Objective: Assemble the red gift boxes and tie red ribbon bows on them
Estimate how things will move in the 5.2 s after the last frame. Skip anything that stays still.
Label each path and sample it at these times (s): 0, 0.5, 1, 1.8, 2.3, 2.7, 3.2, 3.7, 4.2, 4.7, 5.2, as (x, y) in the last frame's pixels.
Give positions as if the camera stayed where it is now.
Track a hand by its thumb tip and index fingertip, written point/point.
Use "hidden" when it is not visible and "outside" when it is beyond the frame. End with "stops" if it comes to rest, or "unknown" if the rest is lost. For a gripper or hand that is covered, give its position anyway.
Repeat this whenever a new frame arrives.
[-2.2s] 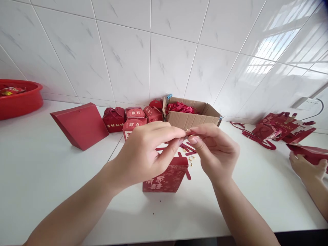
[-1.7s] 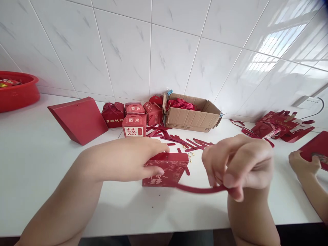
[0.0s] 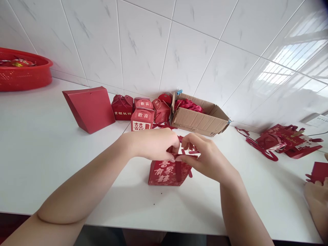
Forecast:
red gift box with gold floral pattern and characters: (168, 172) (168, 172) (168, 169) (167, 168) (163, 154) (164, 155) (166, 153) (164, 159) (162, 161) (167, 159) (177, 149)
red handle strap: (178, 170) (176, 168) (174, 147) (167, 144) (177, 139) (190, 155) (194, 145) (198, 142) (200, 144) (199, 146) (197, 132)
small gold fastener: hidden hidden hidden hidden hidden hidden hidden (187, 148) (186, 150) (188, 143) (189, 137)
left hand: (172, 157)/(171, 162) (183, 153)/(172, 151) (163, 150)/(163, 154) unknown
right hand: (181, 156)/(181, 154) (180, 148)/(181, 154) (177, 154)/(182, 159) (174, 160)/(181, 164) (185, 152)/(181, 163) (191, 153)/(188, 164) (193, 149)/(187, 158) (191, 150)/(186, 155) (189, 150)/(186, 153) (194, 144)/(191, 151) (192, 137)/(194, 142)

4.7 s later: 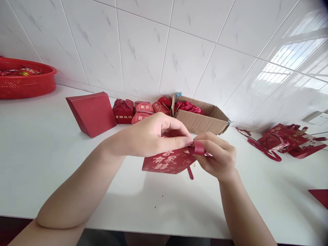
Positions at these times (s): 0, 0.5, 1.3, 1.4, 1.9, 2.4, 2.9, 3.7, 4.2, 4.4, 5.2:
red gift box with gold floral pattern and characters: (167, 161) (176, 151) (199, 124) (200, 125) (202, 125) (203, 130) (205, 130) (176, 146) (177, 145) (179, 146) (182, 150)
red handle strap: (198, 148) (196, 133) (202, 150) (204, 154) (204, 154) (203, 151) (205, 153) (183, 126) (183, 125) (183, 127) (188, 132)
small gold fastener: (187, 144) (188, 138) (196, 138) (198, 138) (204, 138) hidden hidden hidden hidden hidden hidden
left hand: (193, 142)/(194, 146) (189, 140)/(191, 136) (192, 133)/(200, 141) (192, 136)/(201, 144) (195, 137)/(204, 145) (193, 139)/(219, 137) (201, 139)/(205, 146) (181, 130)/(178, 131) (181, 129)/(178, 130) (181, 135)/(181, 131) (189, 139)/(185, 139)
right hand: (194, 146)/(190, 152) (191, 138)/(194, 143) (200, 140)/(204, 134) (203, 143)/(204, 139) (204, 142)/(207, 144) (204, 142)/(206, 148) (206, 143)/(208, 151) (181, 132)/(182, 128) (183, 131)/(183, 128) (183, 133)/(182, 129) (189, 127)/(188, 130)

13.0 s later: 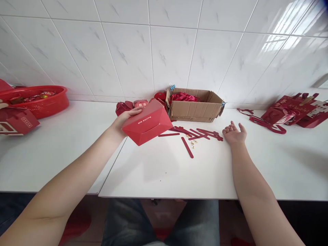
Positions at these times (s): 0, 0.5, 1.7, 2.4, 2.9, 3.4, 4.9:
plain red gift box: (149, 123) (161, 120) (157, 134) (158, 134) (158, 135) (166, 136) (164, 131)
red handle strap with flower-shaped end: hidden hidden hidden hidden (195, 132) (194, 114) (175, 95)
left hand: (144, 110)/(147, 108) (158, 114)/(157, 103) (155, 131)/(151, 119) (154, 130)/(152, 119) (155, 131)/(152, 119) (164, 135)/(144, 112) (166, 104)/(167, 105)
right hand: (238, 124)/(233, 122) (232, 119)/(228, 119) (199, 145)/(201, 140) (203, 131)/(204, 129) (189, 136)/(192, 133) (201, 120)/(202, 124) (189, 116)/(192, 112)

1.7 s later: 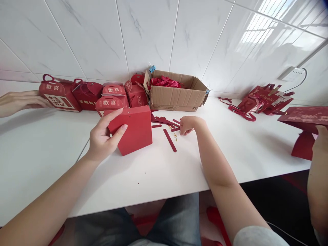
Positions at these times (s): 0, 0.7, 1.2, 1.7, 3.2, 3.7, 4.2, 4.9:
plain red gift box: (132, 130) (133, 130) (133, 131) (143, 132) (130, 133) stops
red handle strap with flower-shaped end: hidden hidden (177, 124) (177, 105) (146, 75) (167, 35) (197, 29) (183, 138)
small gold fastener: hidden hidden hidden hidden (167, 96) (158, 101) (160, 102) hidden
left hand: (127, 127)/(120, 110) (125, 126)/(121, 111) (127, 127)/(121, 112) (139, 132)/(104, 101) (132, 88)/(136, 90) (140, 92)/(147, 98) (143, 95)/(149, 101) (147, 112)/(158, 120)
right hand: (182, 138)/(184, 132) (186, 123)/(187, 121) (171, 128)/(175, 126) (184, 112)/(185, 115) (169, 108)/(172, 102) (160, 112)/(162, 107) (161, 110)/(164, 107) (169, 106)/(165, 106)

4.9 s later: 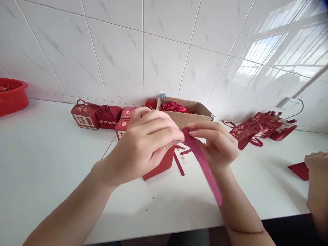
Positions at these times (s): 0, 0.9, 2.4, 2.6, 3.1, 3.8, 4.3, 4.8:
plain red gift box: (163, 164) (163, 164) (163, 164) (163, 164) (163, 164) (157, 156) (157, 155) (156, 158)
red handle strap with flower-shaped end: (203, 164) (197, 195) (191, 191) (191, 189) (188, 171) (186, 186) (182, 184) (167, 175)
left hand: (173, 139)/(181, 146) (174, 155)/(180, 159) (172, 159)/(168, 161) (172, 157)/(176, 154) (149, 159)/(152, 161) (157, 148)/(151, 145) (157, 144)/(158, 135) (161, 145)/(159, 140)
right hand: (189, 135)/(189, 136) (195, 157)/(182, 164) (191, 162)/(182, 167) (191, 161)/(183, 166) (187, 145)/(183, 151) (180, 153)/(180, 158) (177, 152)/(177, 159) (169, 147)/(168, 154)

